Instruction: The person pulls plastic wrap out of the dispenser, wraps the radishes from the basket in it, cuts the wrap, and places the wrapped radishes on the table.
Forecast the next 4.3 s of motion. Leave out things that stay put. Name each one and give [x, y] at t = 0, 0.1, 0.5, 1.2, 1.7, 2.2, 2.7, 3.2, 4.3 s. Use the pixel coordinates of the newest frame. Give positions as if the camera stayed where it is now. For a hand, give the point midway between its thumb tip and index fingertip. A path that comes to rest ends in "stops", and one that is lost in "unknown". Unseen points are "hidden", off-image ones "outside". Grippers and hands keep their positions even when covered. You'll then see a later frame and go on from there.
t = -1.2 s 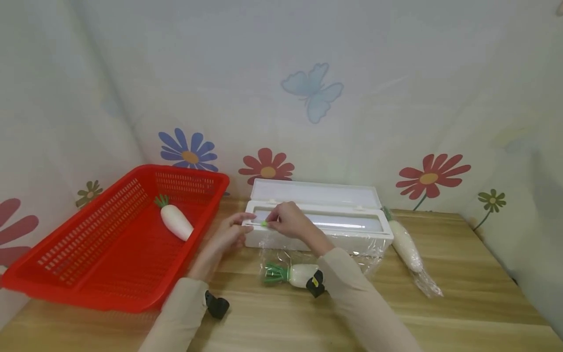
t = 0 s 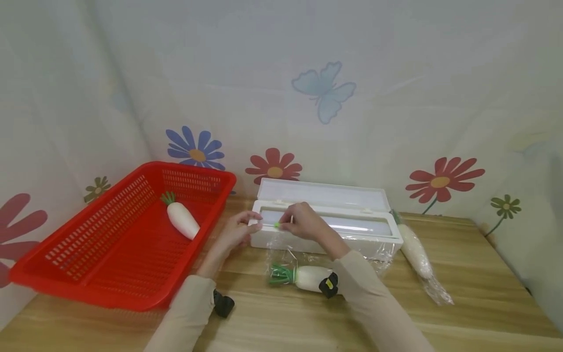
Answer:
green sliding cutter tab: [277, 226] [277, 225] [277, 226] [324, 229] [396, 237] stops
white radish with green top: [306, 278] [306, 278] [306, 278] [306, 278] [306, 278] [306, 278] [306, 278] [333, 279] [335, 289]
clear plastic wrap sheet: [312, 260] [312, 260] [312, 260] [312, 260] [312, 260] [312, 260] [340, 267] [338, 270] [338, 284]
left hand: [256, 219] [257, 219] [259, 215] [260, 215] [261, 215] [257, 221] [275, 240] [277, 246] [261, 260]
right hand: [274, 225] [274, 225] [274, 224] [323, 229] [389, 237] [394, 245] [377, 259] [371, 261] [382, 273]

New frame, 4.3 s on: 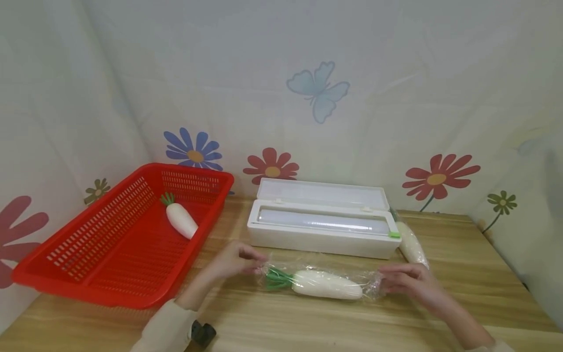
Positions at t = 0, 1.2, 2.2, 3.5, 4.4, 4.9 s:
left hand: [258, 259] [261, 271] [261, 267] [264, 275] [262, 271] [261, 268]
right hand: [377, 270] [365, 287] [367, 278] [365, 275] [362, 280] [362, 280]

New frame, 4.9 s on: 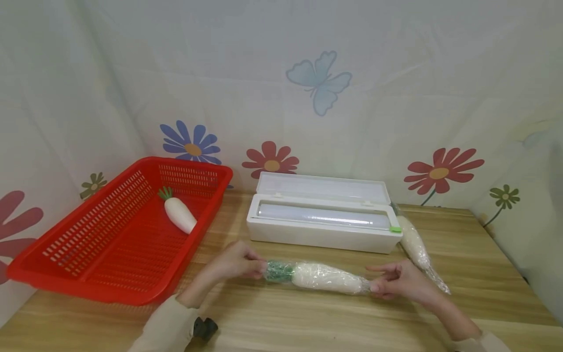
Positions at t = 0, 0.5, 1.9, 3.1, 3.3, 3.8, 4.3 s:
white radish with green top: [317, 276] [316, 276] [375, 225] [432, 240] [433, 240] [429, 233] [437, 242]
clear plastic wrap sheet: [320, 277] [320, 276] [378, 228] [433, 243] [433, 243] [430, 235] [439, 245]
left hand: [261, 264] [254, 230] [255, 213] [255, 212] unknown
right hand: [362, 276] [345, 267] [377, 232] [428, 244] [426, 245] [411, 219] [364, 223]

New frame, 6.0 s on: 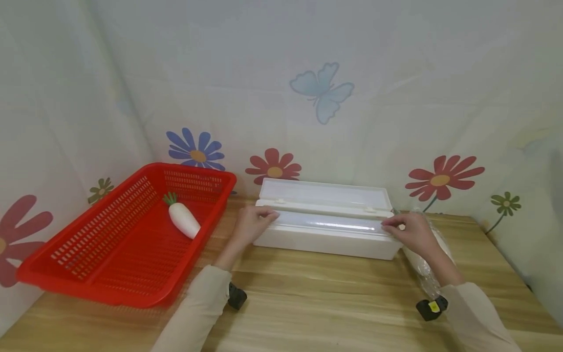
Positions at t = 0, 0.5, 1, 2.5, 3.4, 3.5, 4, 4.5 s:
clear plastic wrap sheet: [329, 222] [328, 214] [330, 202] [337, 178] [338, 251] [339, 267] [328, 292] [325, 293]
left hand: [273, 212] [267, 198] [264, 179] [259, 139] [249, 252] [248, 272] [246, 325] [250, 338]
right hand: [375, 224] [380, 208] [388, 189] [421, 148] [444, 281] [442, 300] [414, 348] [392, 350]

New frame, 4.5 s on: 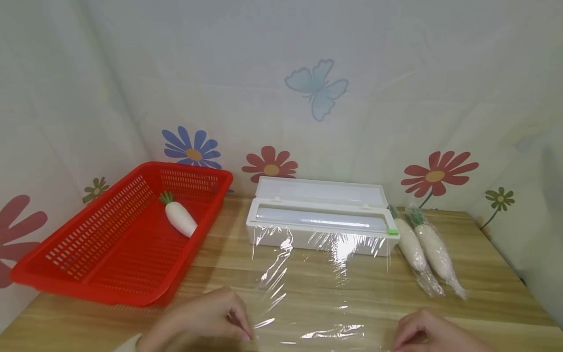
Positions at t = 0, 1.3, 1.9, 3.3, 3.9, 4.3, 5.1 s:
white radish with green top: [179, 216] [179, 216] [179, 216] [182, 221] [177, 205] [189, 194] [250, 235]
left hand: [246, 335] [243, 292] [181, 187] [184, 218] [178, 208] [186, 196] [243, 234]
right hand: [387, 344] [373, 335] stops

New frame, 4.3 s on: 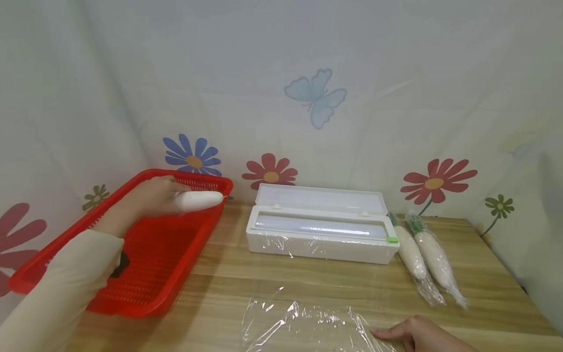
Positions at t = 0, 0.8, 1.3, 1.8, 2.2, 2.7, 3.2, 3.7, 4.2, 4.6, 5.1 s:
white radish with green top: [188, 201] [249, 243] [296, 281] [317, 294] [319, 298] [318, 302] [317, 301] [312, 300] stops
clear plastic wrap sheet: [316, 305] [316, 307] [318, 309] [318, 313] [318, 317] [319, 321] [318, 321] [318, 319] stops
left hand: [186, 203] [242, 243] [289, 279] [309, 292] [311, 298] [311, 301] [311, 300] [285, 295] [254, 316] [241, 345] [246, 333]
right hand: [372, 342] [372, 342] [372, 343] [372, 344] [372, 344] [372, 344] [372, 343] [374, 343] [375, 338] [374, 333] [375, 326]

